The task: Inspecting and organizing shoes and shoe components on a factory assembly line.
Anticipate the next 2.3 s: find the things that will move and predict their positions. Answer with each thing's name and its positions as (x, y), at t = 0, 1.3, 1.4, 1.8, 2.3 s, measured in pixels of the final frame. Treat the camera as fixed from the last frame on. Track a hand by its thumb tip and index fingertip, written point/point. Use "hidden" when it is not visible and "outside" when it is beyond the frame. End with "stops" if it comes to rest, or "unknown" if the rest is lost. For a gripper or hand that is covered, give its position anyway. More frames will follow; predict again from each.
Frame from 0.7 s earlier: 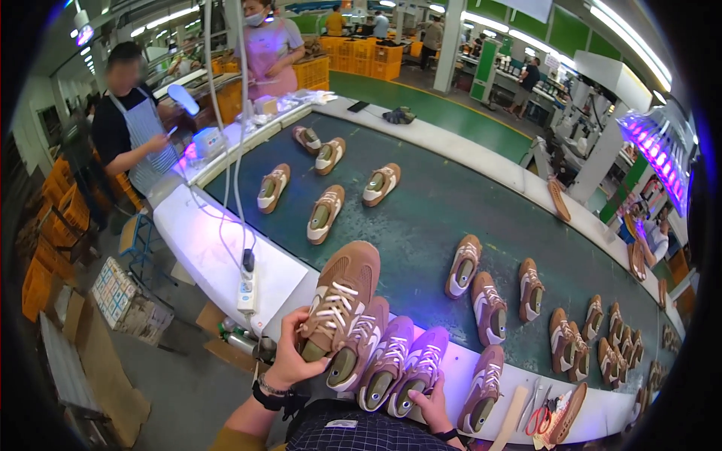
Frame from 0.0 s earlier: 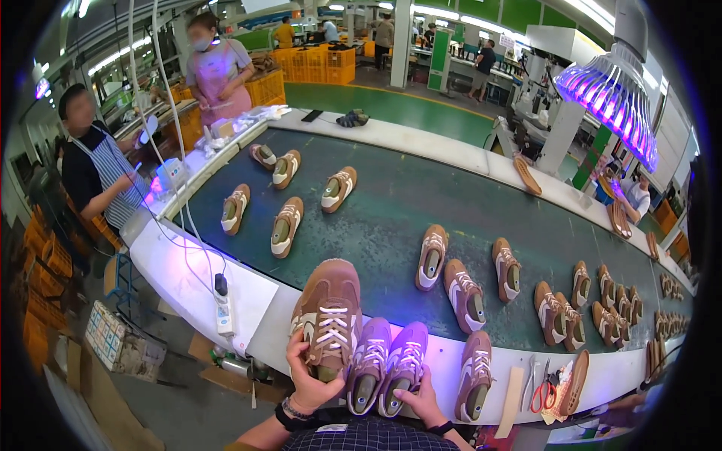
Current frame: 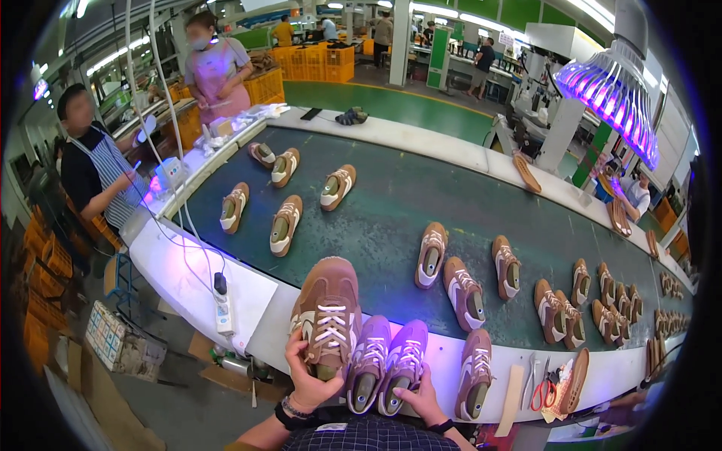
brown sneaker with white laces: (327, 317) (320, 324) (338, 326) (382, 341) (398, 340)
brown sneaker with white laces: (404, 364) (356, 336) (361, 328) (350, 336) (350, 336)
left hand: (339, 370)/(305, 343) (331, 380)/(300, 346) (340, 381)/(314, 345) (370, 385)/(358, 350) (389, 388)/(373, 356)
right hand: (396, 389)/(418, 361) (328, 361)/(361, 337) (333, 358)/(360, 330) (443, 380)/(450, 366) (468, 391)/(495, 375)

